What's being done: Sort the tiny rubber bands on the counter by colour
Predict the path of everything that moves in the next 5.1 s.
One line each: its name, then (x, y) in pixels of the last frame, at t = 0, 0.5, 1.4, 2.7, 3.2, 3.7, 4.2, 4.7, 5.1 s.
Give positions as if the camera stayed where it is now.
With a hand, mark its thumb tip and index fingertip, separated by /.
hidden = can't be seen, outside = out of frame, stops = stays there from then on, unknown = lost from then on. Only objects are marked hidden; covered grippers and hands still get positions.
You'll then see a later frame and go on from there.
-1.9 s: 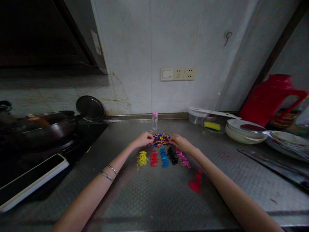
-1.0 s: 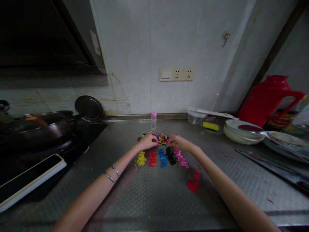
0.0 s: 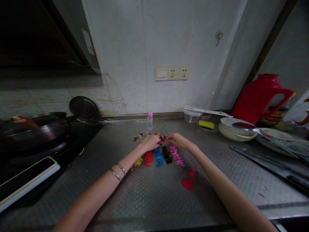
tiny yellow rubber band: hidden hidden hidden hidden hidden (159, 139) (138, 144) (137, 152) hidden
left hand: (159, 143)/(159, 145) (159, 144)/(160, 144) (159, 141)/(161, 142) (157, 140)/(158, 141) (159, 144)/(161, 145) (159, 141)/(160, 142) (137, 146)/(137, 147) (136, 152)/(137, 153) (134, 148)/(135, 150)
right hand: (170, 141)/(166, 142) (170, 141)/(166, 143) (170, 142)/(166, 143) (176, 141)/(174, 143) (176, 141)/(173, 143) (173, 140)/(171, 140) stops

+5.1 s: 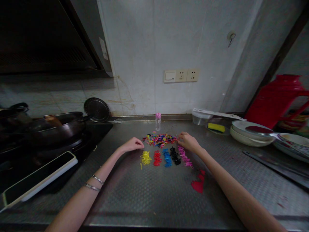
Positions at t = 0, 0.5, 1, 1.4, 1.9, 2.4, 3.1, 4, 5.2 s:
tiny red rubber band: hidden hidden hidden hidden (147, 138) (146, 140) (155, 151) hidden hidden
tiny red rubber band: hidden hidden hidden hidden hidden hidden hidden (173, 142) (159, 150)
left hand: (143, 147)/(144, 149) (141, 144)/(141, 146) (144, 144)/(146, 142) (147, 143)/(148, 143) (147, 140)/(148, 141) (145, 142)/(146, 142) (155, 152)/(156, 153) (147, 144)/(149, 145) (145, 142)/(146, 143)
right hand: (179, 141)/(178, 141) (165, 145)/(165, 146) (162, 150)/(161, 150) (166, 145)/(166, 146) (169, 143)/(168, 143) (173, 143)/(172, 144) (176, 142)/(173, 141) (176, 143)/(174, 142) (160, 151)/(160, 150)

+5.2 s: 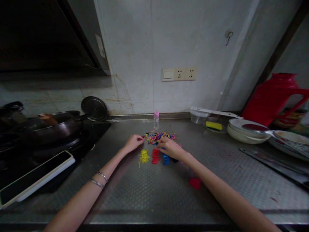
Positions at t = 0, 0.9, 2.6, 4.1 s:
right hand: (158, 149)/(158, 149) (171, 138)/(170, 138) unknown

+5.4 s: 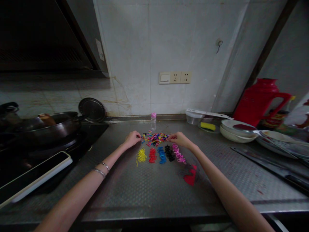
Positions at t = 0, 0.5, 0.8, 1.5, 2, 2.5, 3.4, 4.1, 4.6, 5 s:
tiny black rubber band: (141, 139) (166, 143) hidden hidden hidden hidden hidden hidden hidden hidden
left hand: (141, 138)/(141, 139) (165, 144)/(166, 144) (161, 140)/(161, 141) (136, 132)/(137, 136) (136, 132)/(137, 137) (142, 136)/(142, 140) (158, 143)/(159, 144) (157, 137)/(158, 138) stops
right hand: (170, 140)/(168, 140) (175, 139)/(173, 139) (176, 139)/(174, 139) (170, 141)/(168, 139) (168, 139)/(167, 139) (175, 140)/(172, 141) (179, 140)/(176, 140) (171, 142)/(170, 143) stops

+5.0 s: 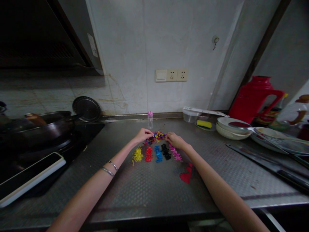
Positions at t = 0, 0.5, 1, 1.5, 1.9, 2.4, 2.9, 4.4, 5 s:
tiny black rubber band: (154, 135) (158, 137) (168, 140) hidden hidden hidden hidden hidden hidden
left hand: (153, 135)/(154, 135) (157, 137)/(159, 138) (167, 140)/(169, 140) (155, 133)/(157, 132) (128, 133)/(127, 128) (127, 134)/(127, 129) (127, 134)/(127, 129) (127, 134)/(128, 129) (136, 134)/(138, 133)
right hand: (167, 139)/(167, 140) (173, 140)/(171, 142) (175, 137)/(174, 138) (178, 137)/(176, 137) (173, 137)/(172, 136) (168, 137)/(168, 137) (168, 137)/(168, 137) (171, 136)/(170, 137) (178, 139)/(174, 140)

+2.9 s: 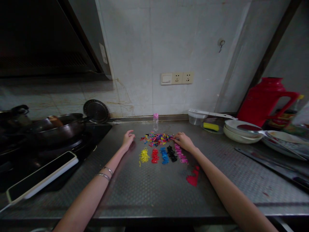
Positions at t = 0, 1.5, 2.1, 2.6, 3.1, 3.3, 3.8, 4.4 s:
tiny pink rubber band: hidden hidden (143, 136) (173, 139) hidden hidden hidden hidden
left hand: (134, 136)/(134, 131) (134, 136)/(134, 131) (142, 136)/(144, 135) (171, 142)/(171, 142) (170, 141)/(170, 141) (169, 141)/(170, 141) (169, 141)/(170, 141) (164, 141)/(165, 141)
right hand: (173, 139)/(174, 139) (177, 138)/(176, 139) (183, 141)/(180, 142) (184, 140)/(181, 140) (184, 140)/(181, 140) (184, 140)/(181, 140) (184, 140)/(181, 140) (181, 139)/(179, 139)

